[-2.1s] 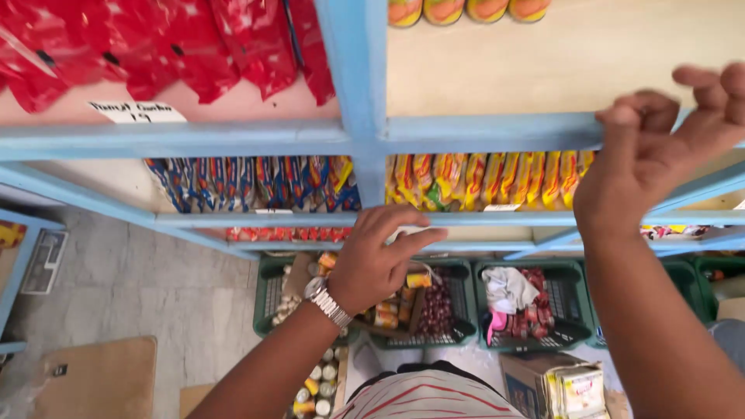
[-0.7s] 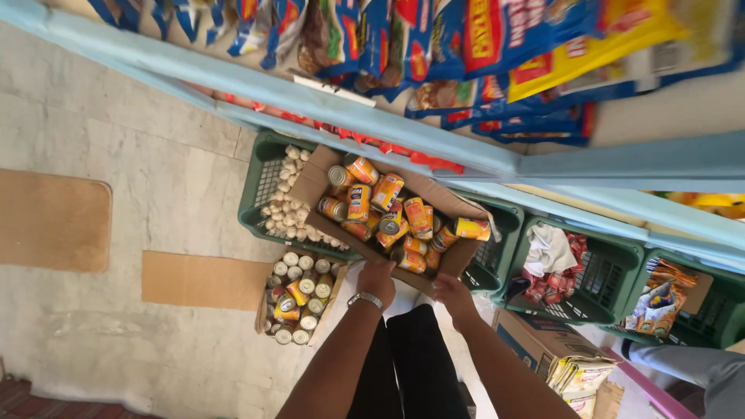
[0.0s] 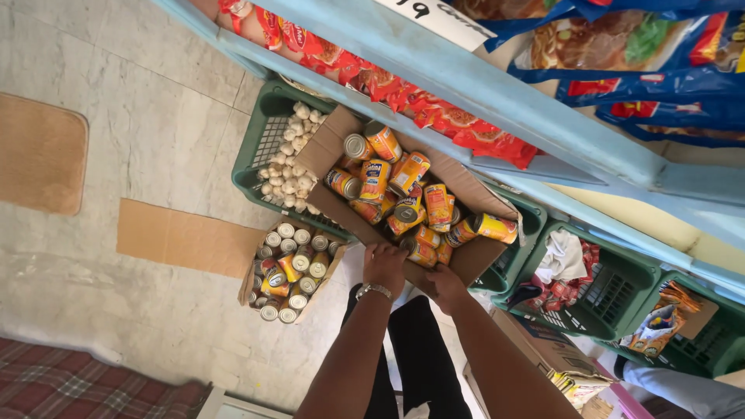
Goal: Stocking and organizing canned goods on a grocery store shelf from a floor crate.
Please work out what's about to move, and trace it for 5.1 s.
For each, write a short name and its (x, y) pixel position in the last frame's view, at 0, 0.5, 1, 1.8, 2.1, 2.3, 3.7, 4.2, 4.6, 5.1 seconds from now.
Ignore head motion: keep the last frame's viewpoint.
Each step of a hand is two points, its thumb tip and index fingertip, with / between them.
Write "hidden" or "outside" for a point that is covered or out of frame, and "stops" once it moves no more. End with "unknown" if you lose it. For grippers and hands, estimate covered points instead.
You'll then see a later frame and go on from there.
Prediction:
yellow Argentina can: (423, 254) (426, 247) (435, 247) (479, 327) (508, 394) outside hidden hidden hidden hidden
left hand: (398, 263)/(407, 255) (395, 264)/(407, 247) (403, 259)/(424, 238) (440, 372)/(469, 344) outside outside unknown
right hand: (427, 272)/(425, 266) (444, 265)/(441, 249) (450, 265)/(445, 252) (508, 354)/(492, 317) (534, 407)/(504, 360) outside/(522, 384) unknown

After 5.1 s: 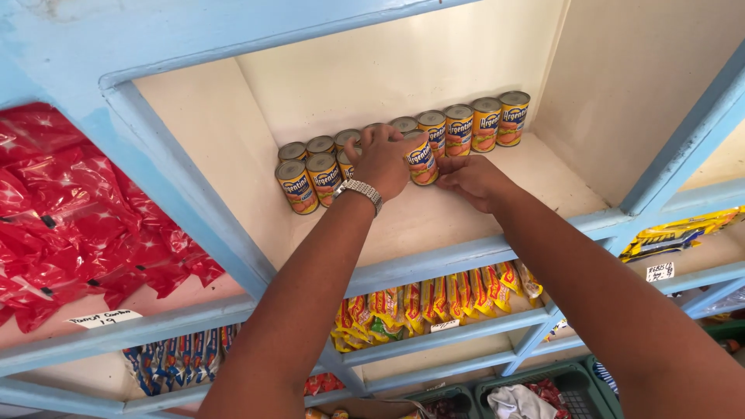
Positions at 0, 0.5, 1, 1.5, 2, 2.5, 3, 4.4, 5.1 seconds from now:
left hand: (397, 164)/(424, 140) (395, 160)/(424, 140) (394, 158)/(423, 152) (396, 154)/(420, 152) (398, 153)/(421, 150) (398, 161)/(422, 149) (400, 164)/(424, 147) outside outside
right hand: (441, 180)/(431, 168) (439, 181)/(427, 158) (443, 188)/(433, 173) (451, 198)/(427, 188) (448, 199)/(426, 181) (456, 199)/(427, 188) (459, 197)/(430, 186) outside/(411, 407) outside

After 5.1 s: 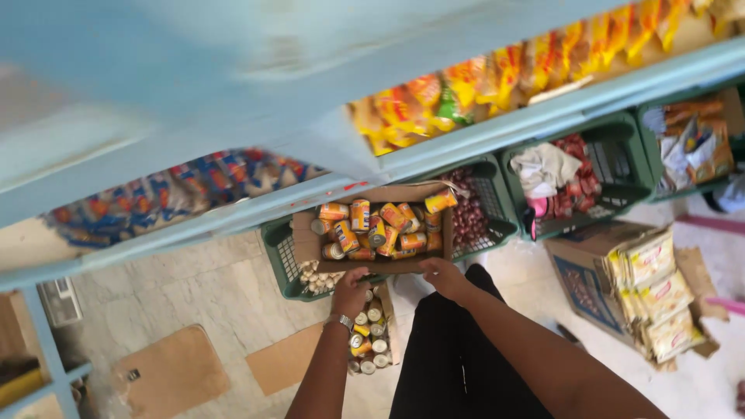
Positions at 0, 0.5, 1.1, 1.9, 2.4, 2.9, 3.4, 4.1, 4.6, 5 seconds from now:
yellow Argentina can: (393, 216) (393, 216) (393, 216) (399, 227) (402, 230) (409, 268) (423, 301) (478, 305) (621, 298) outside
left hand: (368, 283)/(367, 270) (383, 233)/(377, 221) (398, 206)/(387, 201) (403, 198)/(392, 207) (405, 214)/(402, 214) (406, 272)/(402, 263) (421, 325)/(418, 306) (481, 402)/(490, 382) outside unknown
right hand: (424, 275)/(422, 265) (435, 264)/(432, 257) (412, 233)/(416, 222) (423, 225)/(414, 229) (424, 233)/(417, 231) (436, 266)/(429, 266) (458, 304)/(447, 308) (551, 333)/(517, 319) (702, 353)/(667, 319) outside

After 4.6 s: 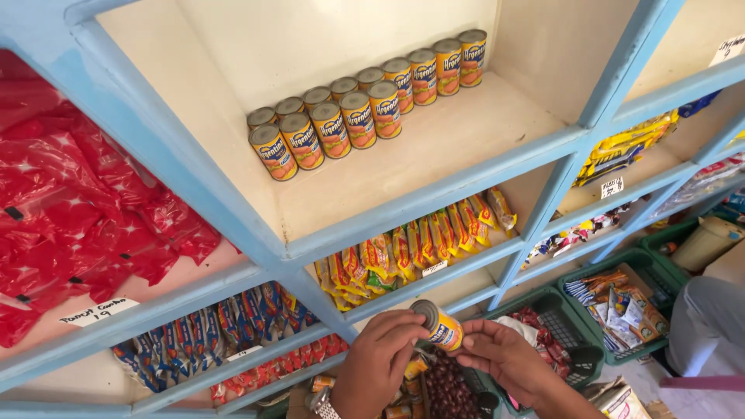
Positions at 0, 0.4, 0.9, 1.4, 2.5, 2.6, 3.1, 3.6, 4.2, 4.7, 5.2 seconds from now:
yellow Argentina can: (440, 326) (455, 245) (450, 94) (427, 95) (409, 105) (410, 104) (410, 109) (407, 111) (407, 111) (416, 111) (416, 111)
left hand: (412, 341)/(420, 332) (430, 260)/(445, 240) (434, 90)/(449, 75) (420, 79)/(428, 72) (402, 85)/(408, 82) (402, 87)/(408, 83) (406, 88)/(413, 85) (401, 91)/(409, 88) (399, 92)/(409, 89) (401, 82)/(409, 63) (409, 104)/(405, 96)
right hand: (468, 339)/(459, 331) (482, 261)/(471, 251) (478, 114)/(467, 111) (444, 123)/(443, 112) (423, 132)/(428, 126) (423, 132)/(428, 124) (423, 134)/(424, 125) (420, 135)/(421, 120) (419, 135)/(421, 121) (442, 122)/(449, 99) (480, 120)/(483, 98)

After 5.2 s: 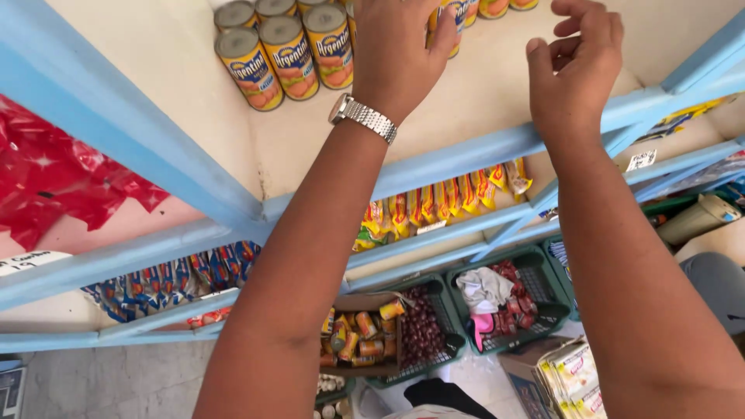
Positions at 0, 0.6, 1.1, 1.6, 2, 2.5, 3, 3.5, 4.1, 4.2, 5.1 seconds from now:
yellow Argentina can: (327, 320) (327, 320) (327, 320) (327, 320) (327, 320) (327, 320) (327, 320) (327, 320) (316, 305) (313, 305) (321, 356)
left hand: (451, 16)/(447, 3) (387, 257)/(393, 234) (326, 352)/(329, 334) (321, 377)/(319, 360) (317, 384)/(314, 372) (323, 371)/(321, 364) (332, 336)/(330, 332) (316, 325)/(312, 321) (319, 326)/(306, 319) (318, 327)/(306, 319) (290, 371)/(289, 359)
right hand: (533, 55)/(551, 22) (468, 195)/(487, 170) (420, 337)/(414, 316) (390, 360)/(383, 346) (394, 363)/(388, 349) (363, 370)/(360, 363) (331, 316)/(330, 306) (332, 300)/(326, 287) (336, 299)/(329, 292) (331, 302)/(322, 294) (352, 347)/(352, 346)

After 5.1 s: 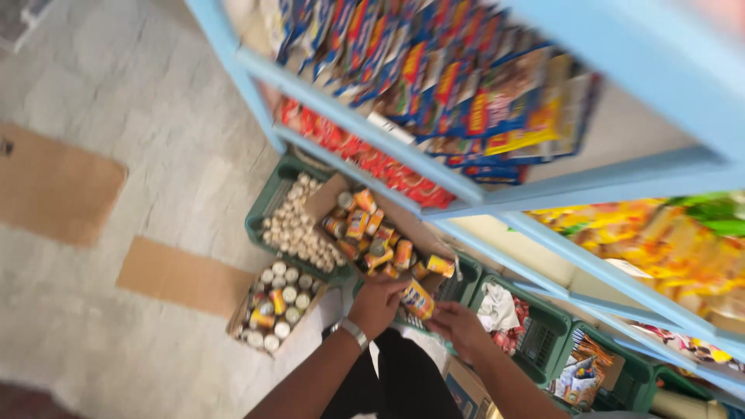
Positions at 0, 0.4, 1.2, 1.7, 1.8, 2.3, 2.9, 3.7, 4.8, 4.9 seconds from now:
yellow Argentina can: (417, 299) (484, 328) outside outside outside outside outside outside outside outside
left hand: (398, 295)/(406, 284) (481, 325)/(498, 317) outside unknown
right hand: (437, 311)/(433, 308) (492, 342)/(482, 334) outside/(740, 398) outside outside outside outside outside outside outside

